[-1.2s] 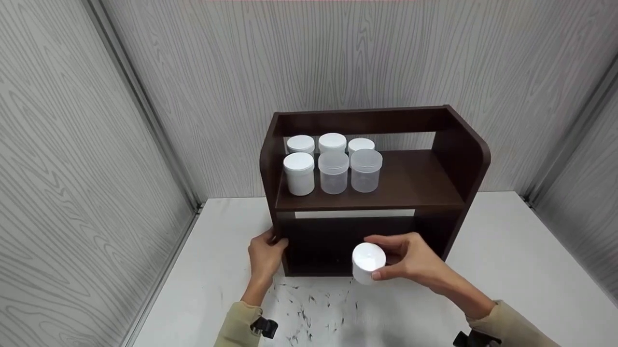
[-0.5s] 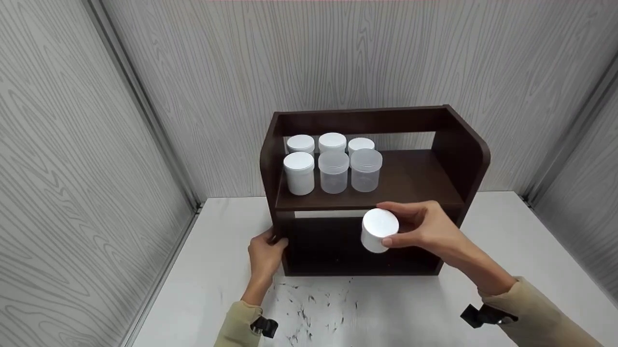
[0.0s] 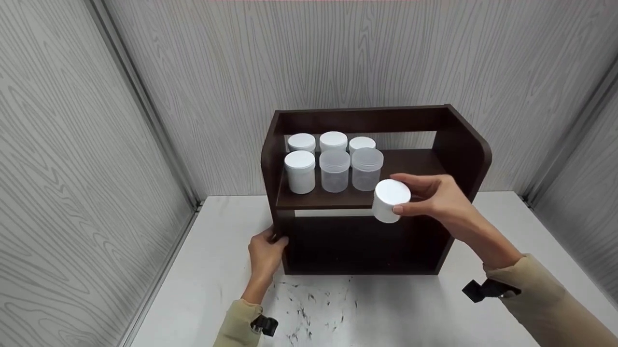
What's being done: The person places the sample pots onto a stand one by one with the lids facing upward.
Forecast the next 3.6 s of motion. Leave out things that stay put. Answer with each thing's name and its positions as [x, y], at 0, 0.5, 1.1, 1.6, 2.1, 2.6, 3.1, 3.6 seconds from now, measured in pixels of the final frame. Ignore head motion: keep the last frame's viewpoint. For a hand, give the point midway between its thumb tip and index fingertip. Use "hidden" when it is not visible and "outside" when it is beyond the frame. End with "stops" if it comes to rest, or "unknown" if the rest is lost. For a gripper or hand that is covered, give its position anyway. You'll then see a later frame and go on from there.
white lidded sample pot: [390, 200] [399, 181] [399, 173] stops
right hand: [388, 189] [395, 169] [395, 159] [394, 156] [394, 156] [395, 156] stops

